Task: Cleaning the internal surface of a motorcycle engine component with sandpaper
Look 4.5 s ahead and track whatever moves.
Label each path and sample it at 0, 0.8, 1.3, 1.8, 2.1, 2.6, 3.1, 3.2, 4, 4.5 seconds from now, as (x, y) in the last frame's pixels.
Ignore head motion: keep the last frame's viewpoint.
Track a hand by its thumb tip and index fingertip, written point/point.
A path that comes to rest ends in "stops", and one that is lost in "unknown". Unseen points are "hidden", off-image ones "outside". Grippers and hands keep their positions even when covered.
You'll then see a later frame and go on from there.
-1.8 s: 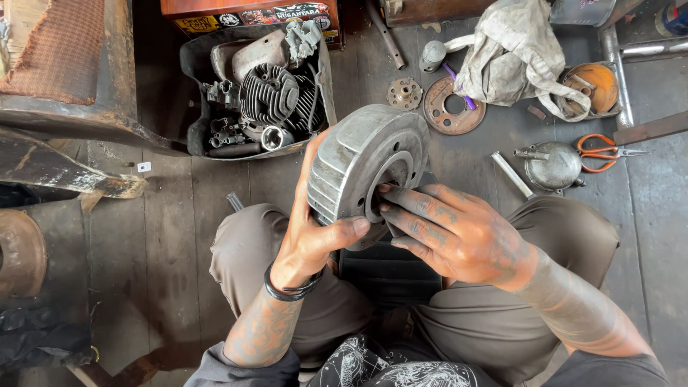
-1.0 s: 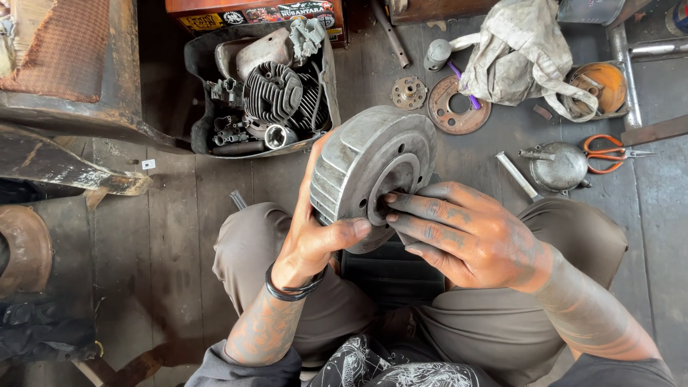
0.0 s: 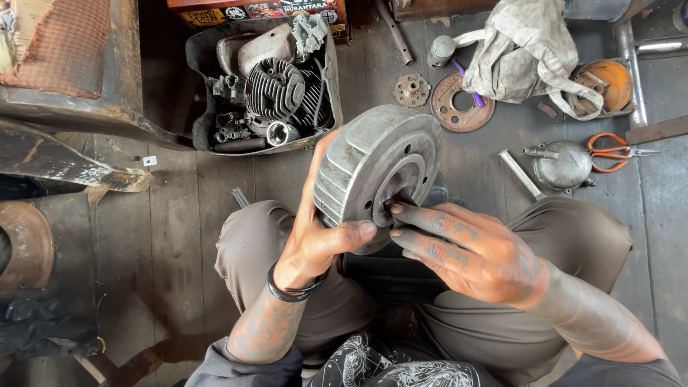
round finned aluminium cylinder head: (380, 175) (381, 177) (385, 185) (388, 183) (390, 182) (389, 183) (396, 185) (396, 184) (389, 182) (394, 187)
folded piece of dark sandpaper: (400, 204) (402, 199) (406, 203) (407, 198) (407, 197) (408, 201) (413, 192) stops
left hand: (369, 229)/(358, 132) (376, 228)/(362, 132) (376, 234)/(367, 138) (376, 229)/(376, 139) (378, 226)/(375, 137) (378, 226)/(376, 137) (376, 222)/(383, 141) stops
right hand: (410, 252)/(399, 234) (408, 243)/(401, 227) (416, 254)/(407, 240) (414, 247)/(406, 233) (416, 244)/(406, 230) (419, 248)/(415, 238) (416, 243)/(411, 231) stops

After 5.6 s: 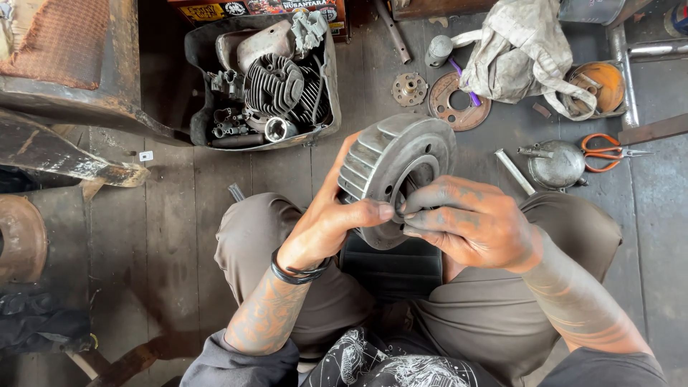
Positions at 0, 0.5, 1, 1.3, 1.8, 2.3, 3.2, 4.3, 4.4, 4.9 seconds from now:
round finned aluminium cylinder head: (397, 178) (393, 177) (391, 177) (391, 176) (386, 173) (387, 178) (387, 180) (397, 171) (397, 171) (381, 171)
folded piece of dark sandpaper: (411, 190) (410, 189) (409, 186) (409, 188) (406, 183) (406, 187) (404, 196) (412, 177) (411, 176) (552, 105)
left hand: (384, 210)/(386, 135) (377, 208)/(382, 135) (373, 214)/(378, 132) (375, 213)/(375, 131) (374, 208)/(374, 130) (373, 213)/(375, 133) (370, 215)/(376, 136) (376, 207)/(375, 132) (372, 205)/(374, 136) (348, 226)/(348, 150)
right hand: (411, 236)/(410, 225) (412, 235)/(415, 225) (411, 232)/(409, 223) (410, 234)/(410, 224) (410, 232)/(405, 224) (410, 232)/(405, 225) (412, 242)/(414, 232) (419, 210)/(414, 205) (423, 213)/(419, 204) (559, 135)/(588, 114)

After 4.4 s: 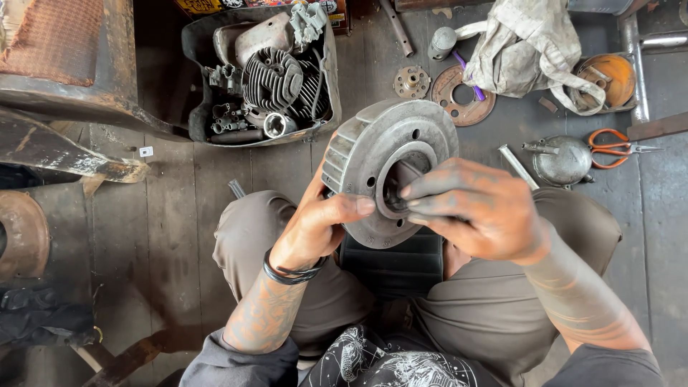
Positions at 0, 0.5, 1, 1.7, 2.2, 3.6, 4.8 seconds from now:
round finned aluminium cylinder head: (391, 172) (375, 171) (348, 182) (343, 202) (389, 200) (428, 218) (427, 211)
folded piece of dark sandpaper: (405, 177) (554, 103) (538, 124) (537, 146) (489, 174) (439, 220) (442, 211)
left hand: (364, 207)/(369, 135) (340, 228)/(342, 149) (325, 253)/(315, 176) (322, 282)/(305, 182) (367, 226)/(368, 151) (424, 177)/(432, 175) (414, 176)/(420, 172)
right hand: (417, 215)/(413, 207) (561, 134)/(591, 112) (536, 149)/(540, 105) (529, 168)/(531, 156) (485, 177)/(478, 169) (439, 215)/(440, 213) (442, 202)/(444, 201)

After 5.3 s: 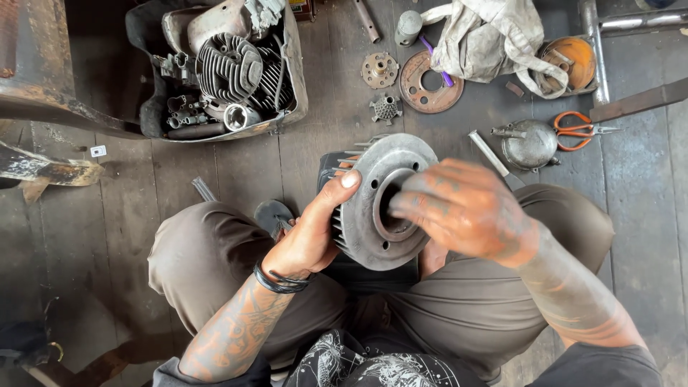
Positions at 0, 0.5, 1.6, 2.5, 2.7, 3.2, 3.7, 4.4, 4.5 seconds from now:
round finned aluminium cylinder head: (386, 201) (384, 201) (361, 182) (327, 187) (322, 191) (327, 189) (334, 194) (354, 194) (356, 193)
folded piece of dark sandpaper: (393, 204) (392, 207) (506, 149) (502, 144) (495, 145) (410, 233) (433, 234) (433, 248) (431, 231)
left hand: (365, 168)/(388, 164) (360, 175)/(391, 164) (303, 228)/(334, 170) (278, 263)/(282, 168) (278, 263)/(287, 169) (301, 250)/(302, 135) (313, 257)/(303, 130) (329, 254)/(331, 132) (335, 255)/(334, 132)
right hand: (399, 202)/(396, 200) (398, 204)/(394, 203) (519, 139)/(520, 133) (511, 133)/(508, 134) (504, 135)/(501, 129) (403, 232)/(382, 207) (419, 229)/(381, 209) (416, 239)/(376, 233) (420, 236)/(378, 211)

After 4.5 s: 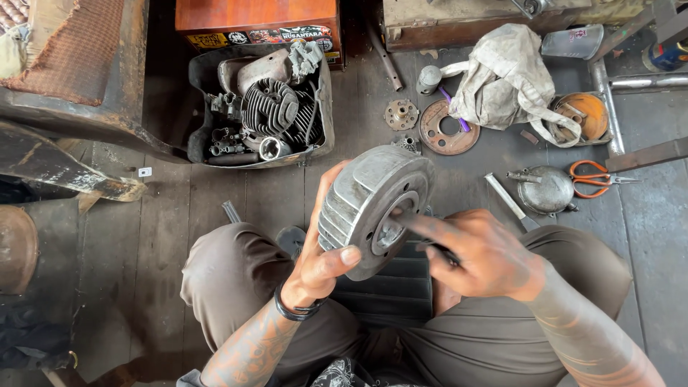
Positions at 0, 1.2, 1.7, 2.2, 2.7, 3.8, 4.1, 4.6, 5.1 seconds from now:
round finned aluminium cylinder head: (377, 211) (385, 215) (381, 217) (378, 214) (365, 189) (386, 209) (381, 224) (382, 235) (377, 225)
folded piece of dark sandpaper: (442, 253) (409, 208) (403, 212) (396, 231) (505, 186) (522, 207) (522, 231) outside (628, 262)
left hand: (357, 261)/(362, 160) (371, 253)/(375, 169) (368, 251)/(372, 173) (371, 246)/(370, 170) (358, 208)/(348, 166) (379, 230)/(363, 200) (382, 218)/(357, 194) (394, 242)/(371, 204) (393, 227)/(370, 201)
right hand: (432, 257)/(395, 232) (406, 217)/(407, 219) (403, 219)/(403, 224) (401, 237)/(403, 236) (498, 172)/(513, 173) (500, 198)/(512, 199) (497, 220)/(512, 223) (656, 275)/(681, 285) outside

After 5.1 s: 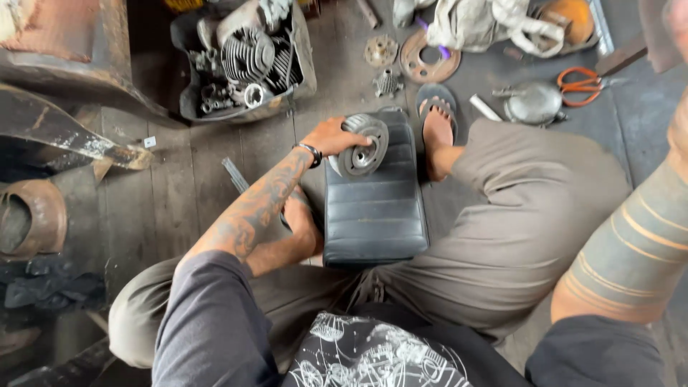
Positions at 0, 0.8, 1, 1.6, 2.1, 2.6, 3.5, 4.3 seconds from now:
round finned aluminium cylinder head: (359, 146) (363, 120) (357, 103) (361, 102) (357, 88) stops
folded piece of dark sandpaper: (552, 75) (505, 77) (441, 59) (382, 110) (387, 117) (388, 117) (389, 117) (382, 123)
left hand: (372, 141)/(352, 128) (369, 94)/(364, 101) (353, 76)/(363, 88) (360, 96)/(357, 86) (354, 103)/(360, 69) (360, 102)/(364, 72) (354, 96)/(359, 72) (353, 97)/(359, 72)
right hand: (661, 43)/(655, 21) (493, 79)/(494, 71) (430, 62)/(433, 64) (383, 111)/(379, 105) (384, 120)/(387, 116) (388, 120)/(389, 115) (387, 120)/(390, 118) (385, 126)/(384, 120)

